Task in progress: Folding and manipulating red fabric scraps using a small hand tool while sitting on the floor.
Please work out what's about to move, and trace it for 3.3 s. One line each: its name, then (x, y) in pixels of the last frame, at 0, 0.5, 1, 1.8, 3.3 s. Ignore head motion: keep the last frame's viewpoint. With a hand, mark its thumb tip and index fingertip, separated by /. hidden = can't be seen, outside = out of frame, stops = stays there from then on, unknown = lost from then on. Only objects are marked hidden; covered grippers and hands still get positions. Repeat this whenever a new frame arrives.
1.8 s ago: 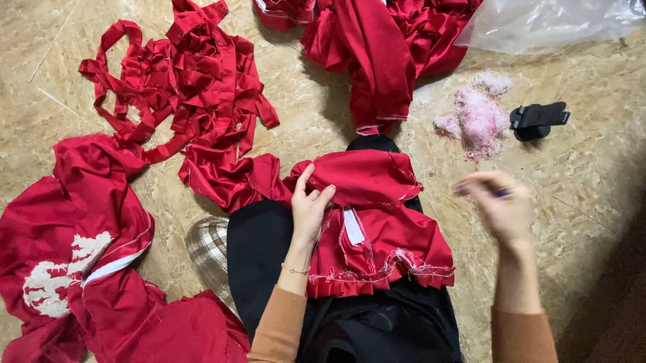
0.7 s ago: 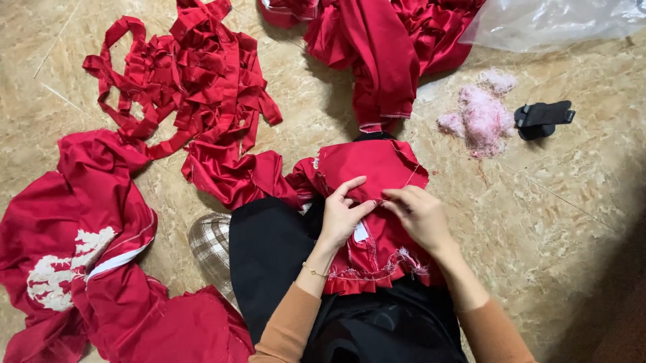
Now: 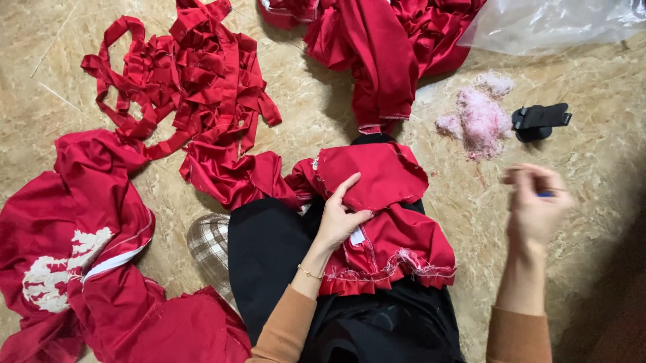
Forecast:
small blue seam ripper: (545, 194) (517, 194) (493, 195) (451, 202) (424, 215)
left hand: (369, 217)/(360, 175) (373, 215)/(358, 172) (372, 208)/(354, 170) (371, 202)/(361, 172) (370, 209)/(359, 174)
right hand: (515, 167)/(519, 168) (410, 202)/(410, 199) (462, 181)/(463, 179) (433, 187)/(432, 187) (407, 197)/(405, 198)

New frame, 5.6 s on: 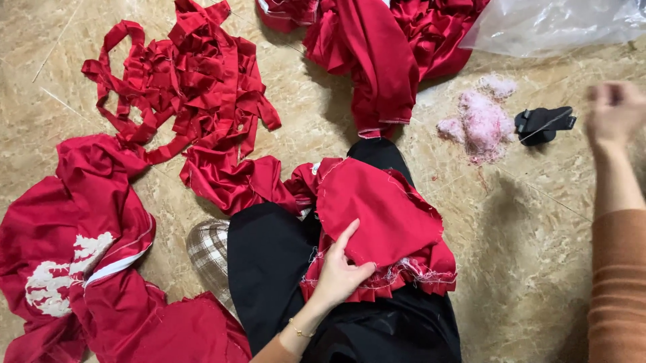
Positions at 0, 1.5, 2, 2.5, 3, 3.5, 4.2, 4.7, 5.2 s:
small blue seam ripper: hidden hidden (437, 169) (468, 171) (512, 174) (574, 187) (628, 105) (521, 139) (501, 176)
left hand: (372, 267)/(359, 222) (330, 217)/(323, 209) (335, 189)/(332, 185) (360, 202)/(351, 195) (354, 207)/(340, 201) (332, 197)/(317, 175) (316, 194)/(301, 179) (315, 192)/(303, 184) (303, 206)/(305, 201)
right hand: (601, 93)/(596, 91) (439, 198)/(433, 188) (408, 167)/(409, 159) (392, 174)/(393, 171) (500, 143)/(498, 147) (603, 150)/(605, 149) (645, 75)/(638, 60) (491, 149)/(483, 127) (473, 172)/(472, 171)

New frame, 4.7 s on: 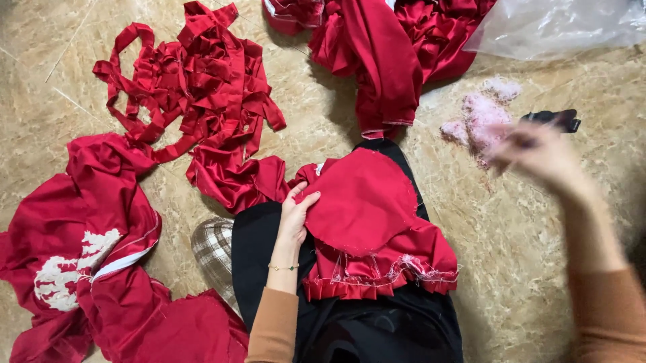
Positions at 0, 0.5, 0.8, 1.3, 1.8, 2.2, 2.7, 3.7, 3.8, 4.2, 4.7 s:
red garment piece with pleated trim: (369, 224) (366, 225) (365, 227) (365, 225) (361, 224) (359, 223) (364, 224) (376, 218) (381, 215) (371, 202) (369, 199)
small blue seam ripper: (525, 143) (504, 180) (473, 193) (424, 213) (620, 154) hidden hidden (522, 208) (613, 170) hidden hidden
small clump of pale pink thread: hidden hidden hidden hidden (556, 140) (395, 260) (625, 106) (459, 210) (521, 176) (488, 172) (454, 169)
left hand: (318, 193)/(306, 185) (306, 207)/(308, 202) (303, 208)/(306, 202) (302, 204)/(305, 198) (299, 200)/(302, 198) (305, 194)/(303, 189) (291, 196)/(296, 193) (357, 246)/(370, 210) (346, 227)/(359, 194) (345, 200)/(354, 194) (346, 203)/(357, 198)
right hand: (494, 153)/(487, 131) (476, 176)/(475, 175) (566, 119)/(570, 118) (406, 220)/(409, 219) (598, 120)/(612, 105) (410, 264)/(412, 253) (605, 147)/(609, 140) (481, 213)/(479, 200) (553, 167)/(557, 156) (629, 140)/(634, 101) (467, 165)/(465, 163)

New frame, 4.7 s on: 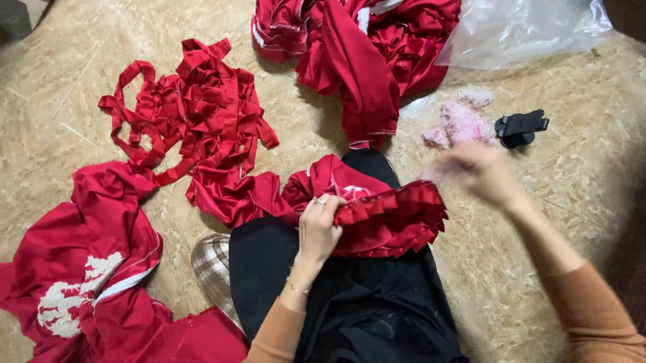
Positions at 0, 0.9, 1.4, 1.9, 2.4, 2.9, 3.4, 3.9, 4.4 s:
red garment piece with pleated trim: (358, 205) (347, 206) (346, 202) (345, 193) (342, 188) (340, 187) (335, 191) (335, 191) (338, 185)
small blue seam ripper: hidden (434, 213) (525, 169) (454, 204) (408, 204) (401, 207) (402, 212) (414, 210) (427, 206)
small clump of pale pink thread: (436, 173) (424, 218) (486, 167) (418, 198) (396, 200) (388, 202) (385, 209) (391, 206) (405, 204)
left hand: (338, 211)/(347, 204) (428, 219)/(405, 227) (374, 180)/(384, 187) (358, 166)/(369, 162) (366, 172)/(353, 152) (349, 165)/(340, 150) (339, 165)/(324, 162) (355, 203)/(326, 171) (347, 178)/(316, 148)
right hand: (447, 169)/(445, 166) (424, 220)/(416, 208) (483, 157)/(480, 154) (432, 192)/(429, 194) (387, 197)/(393, 185) (379, 197)/(381, 189) (379, 206)/(383, 194) (390, 200)/(389, 199) (405, 189)/(404, 189)

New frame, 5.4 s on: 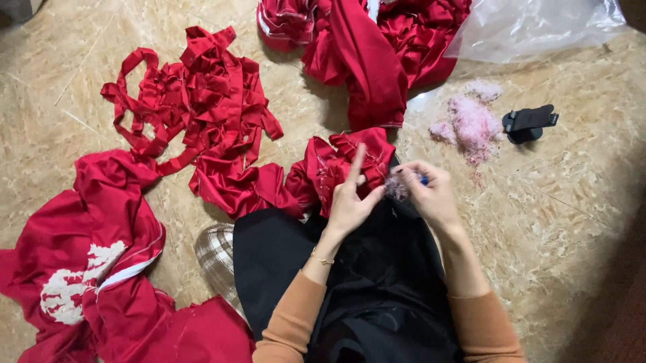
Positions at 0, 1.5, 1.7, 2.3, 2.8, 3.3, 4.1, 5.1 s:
small blue seam ripper: (424, 180) (514, 124) (494, 142) (435, 194) (397, 195) (385, 205) (448, 179) (407, 205)
small clump of pale pink thread: (397, 187) (484, 128) (458, 125) (441, 131) stops
left hand: (379, 187)/(362, 146) (481, 136)/(484, 124) (458, 126)/(462, 124) (321, 131)/(322, 146) (352, 193)/(352, 200) (359, 196)/(359, 199) (372, 212)/(371, 210) (359, 222)/(360, 222)
right hand: (400, 167)/(393, 171) (495, 137)/(497, 100) (560, 152)/(562, 115) (413, 190)/(408, 191) (373, 193)/(374, 190) (366, 193)/(368, 192) (426, 165)/(427, 168) (389, 208)/(390, 206)

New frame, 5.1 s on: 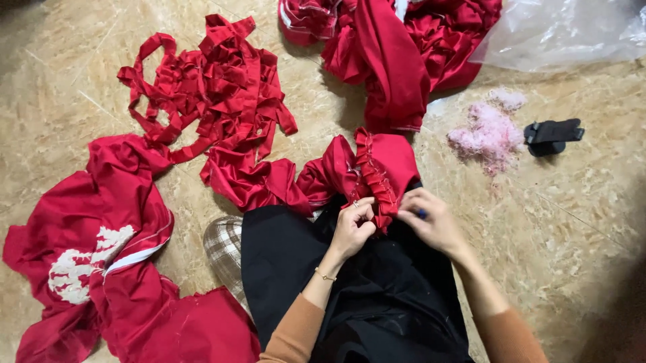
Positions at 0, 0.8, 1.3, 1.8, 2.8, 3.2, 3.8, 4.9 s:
red garment piece with pleated trim: (363, 179) (362, 176) (361, 186) (359, 192) (365, 195) (371, 198) (365, 196) (357, 197)
small blue seam ripper: (422, 214) hidden hidden hidden (493, 167) (430, 201) (477, 205) (414, 242)
left hand: (371, 226)/(372, 227) (380, 225)/(383, 225) (390, 240)/(386, 242) (408, 259)/(385, 259) (414, 265)/(392, 263) (386, 207)/(367, 193) (294, 190)/(296, 180) (359, 215)/(369, 224)
right hand: (403, 215)/(404, 213) (415, 209)/(411, 210) (472, 159)/(468, 143) (371, 159)/(377, 161) (474, 162)/(479, 154) (408, 195)/(411, 190) (447, 187)/(449, 183) (391, 212)/(390, 217)

